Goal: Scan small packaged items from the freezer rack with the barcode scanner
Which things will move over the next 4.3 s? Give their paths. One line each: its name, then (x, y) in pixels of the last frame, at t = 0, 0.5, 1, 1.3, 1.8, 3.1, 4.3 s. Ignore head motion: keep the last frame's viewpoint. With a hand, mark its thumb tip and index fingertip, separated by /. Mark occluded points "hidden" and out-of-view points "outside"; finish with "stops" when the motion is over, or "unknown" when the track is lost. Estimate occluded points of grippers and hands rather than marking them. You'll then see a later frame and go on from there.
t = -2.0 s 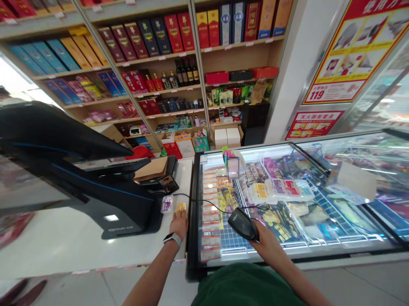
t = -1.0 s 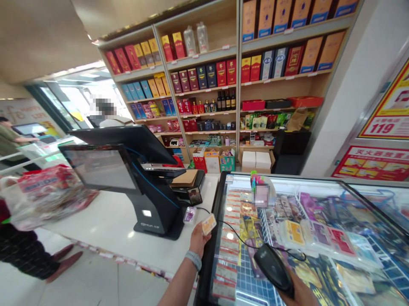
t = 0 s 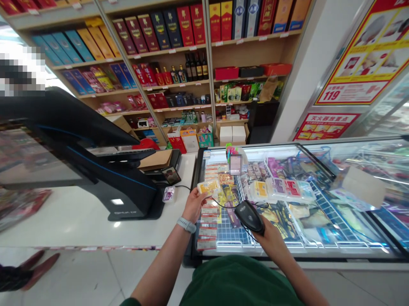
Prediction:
black barcode scanner: (249, 218) (249, 217) (249, 217) (249, 217) (249, 217) (243, 207) (243, 207)
small clear box with yellow label: (208, 188) (206, 193) (210, 189) (212, 188) (218, 186) (219, 181) (218, 182)
left hand: (208, 192)/(206, 188) (205, 189)/(207, 188) (213, 197)/(209, 190) (213, 194)/(210, 189) (217, 194)/(212, 185) (216, 188)/(212, 182) (217, 188)/(212, 183)
right hand: (255, 230)/(251, 218) (255, 230)/(251, 217) (256, 231)/(252, 219) (256, 231)/(252, 219) (257, 231)/(252, 219) (252, 221)/(247, 210) (250, 220)/(247, 210)

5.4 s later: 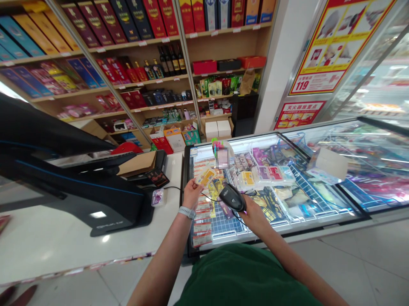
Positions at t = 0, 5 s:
small clear box with yellow label: (206, 178) (247, 177)
left hand: (205, 184)/(200, 180) (211, 196)/(210, 191)

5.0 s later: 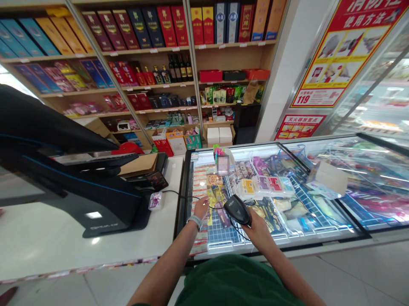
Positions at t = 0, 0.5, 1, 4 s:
small clear box with purple label: (155, 201) (155, 201) (154, 201) (182, 195)
left hand: (209, 203)/(209, 198) (188, 204)/(186, 197) (172, 202)/(169, 195) (185, 199)/(182, 195)

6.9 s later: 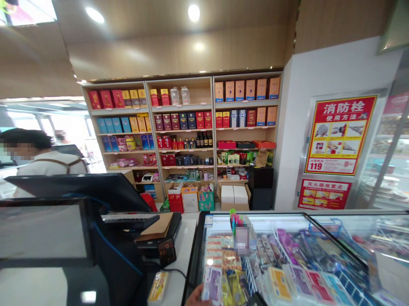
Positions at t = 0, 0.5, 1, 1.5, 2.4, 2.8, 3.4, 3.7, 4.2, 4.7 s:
small clear box with purple label: hidden (215, 277) (216, 272) (215, 271) (216, 267) stops

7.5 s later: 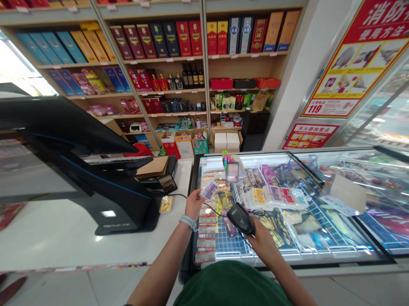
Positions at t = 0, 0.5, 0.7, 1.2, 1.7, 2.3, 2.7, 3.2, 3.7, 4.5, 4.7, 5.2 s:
black barcode scanner: (241, 219) (243, 220) (245, 221) (248, 224) (252, 226) (259, 228) (258, 227) (258, 227) (258, 227) (254, 225) (252, 225) (247, 224)
small clear box with purple label: (210, 190) (216, 193) (219, 195) (226, 195) (239, 196) (254, 194) (259, 195) stops
left hand: (207, 197)/(204, 191) (215, 201)/(211, 195) (218, 202)/(214, 196) (226, 201)/(222, 200) (239, 201)/(234, 198) (254, 200)/(247, 197) (259, 203)/(253, 200) (260, 203)/(254, 201) (257, 204)/(252, 202) (241, 202)/(240, 205) (239, 204)/(235, 205) (226, 208)/(225, 207)
right hand: (249, 232)/(244, 220) (251, 234)/(247, 221) (253, 236)/(248, 222) (257, 238)/(253, 224) (261, 242)/(256, 227) (268, 245)/(263, 229) (267, 244)/(263, 229) (266, 243)/(262, 228) (266, 243)/(261, 230) (261, 241)/(257, 228) (259, 241)/(256, 226) (255, 238)/(251, 226)

